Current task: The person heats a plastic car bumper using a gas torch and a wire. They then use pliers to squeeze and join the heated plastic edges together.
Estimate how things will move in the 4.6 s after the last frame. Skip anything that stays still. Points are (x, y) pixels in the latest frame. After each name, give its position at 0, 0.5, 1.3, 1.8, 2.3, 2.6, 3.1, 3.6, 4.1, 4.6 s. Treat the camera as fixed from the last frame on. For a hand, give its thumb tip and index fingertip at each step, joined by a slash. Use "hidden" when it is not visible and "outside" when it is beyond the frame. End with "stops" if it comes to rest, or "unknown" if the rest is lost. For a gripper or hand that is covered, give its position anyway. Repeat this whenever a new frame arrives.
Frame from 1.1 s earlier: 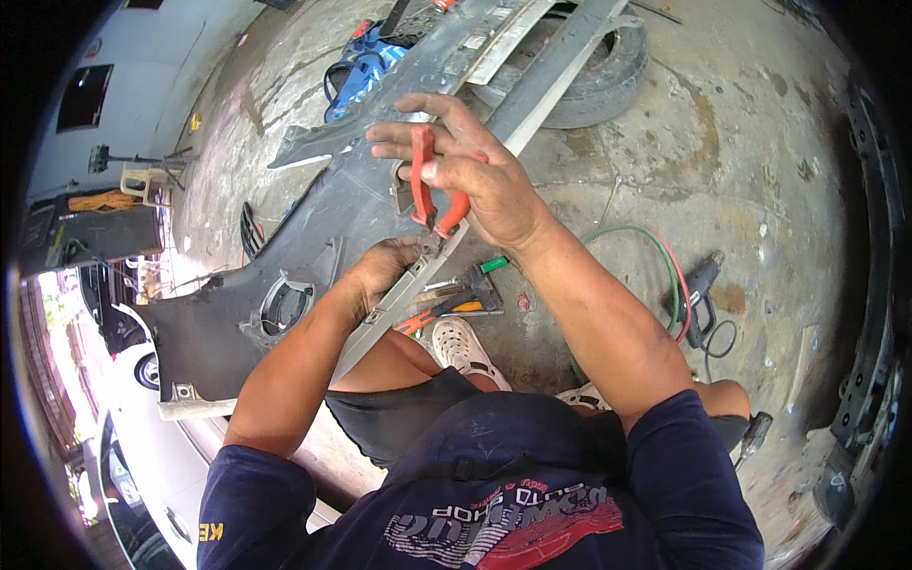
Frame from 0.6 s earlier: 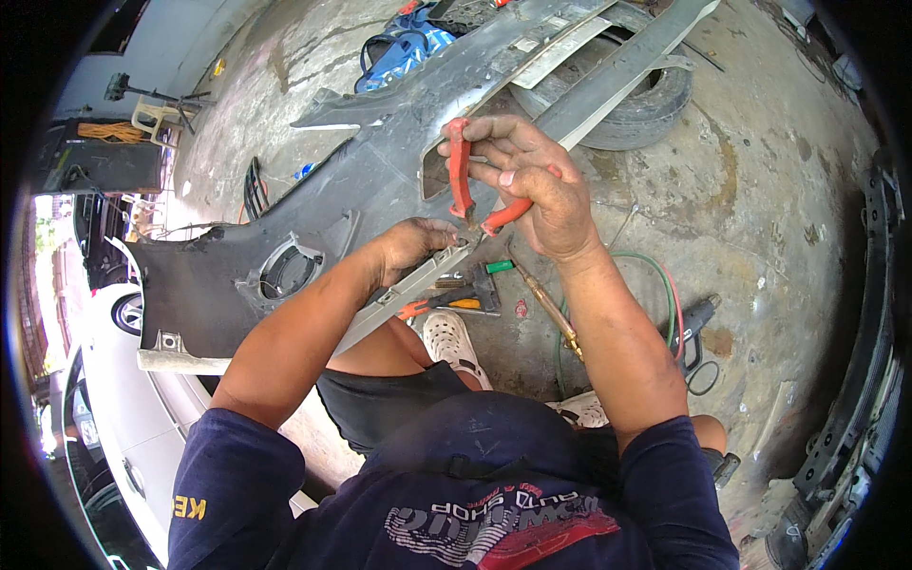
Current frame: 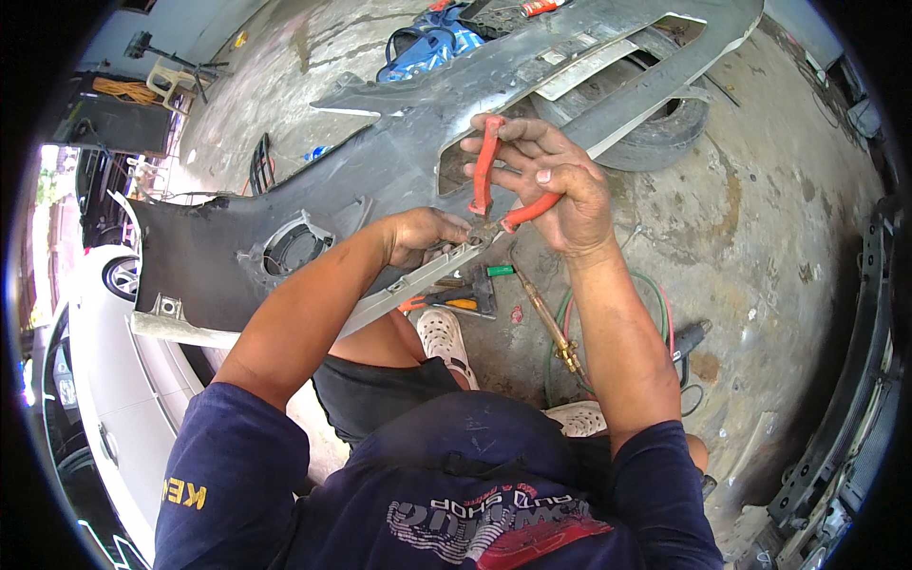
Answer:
red-handled pliers: (494, 201) (485, 205) (479, 211) (477, 201) (450, 185) (447, 180) (429, 153) (626, 171) (633, 282) (598, 309)
white and gray plastic car bumper: (410, 145) (406, 149) (407, 149) (405, 146) (433, 144) (430, 146) (419, 157) (439, 153) (503, 119) (518, 129)
left hand: (472, 235)/(480, 238) (472, 238)/(479, 236) (477, 232)/(478, 235) (454, 230)/(448, 231) (456, 265)/(437, 254) (451, 263)/(433, 247) (452, 257)/(444, 236) (468, 240)/(451, 232) (435, 120)/(416, 130) (470, 118)/(462, 128)
right hand: (549, 176)/(500, 127) (530, 176)/(484, 138) (510, 180)/(486, 156) (486, 173)/(490, 160) (430, 153)/(416, 128) (413, 138)/(412, 127) (390, 138)/(405, 150) (671, 105)/(648, 44) (646, 236)/(640, 206) (583, 258)/(575, 241)

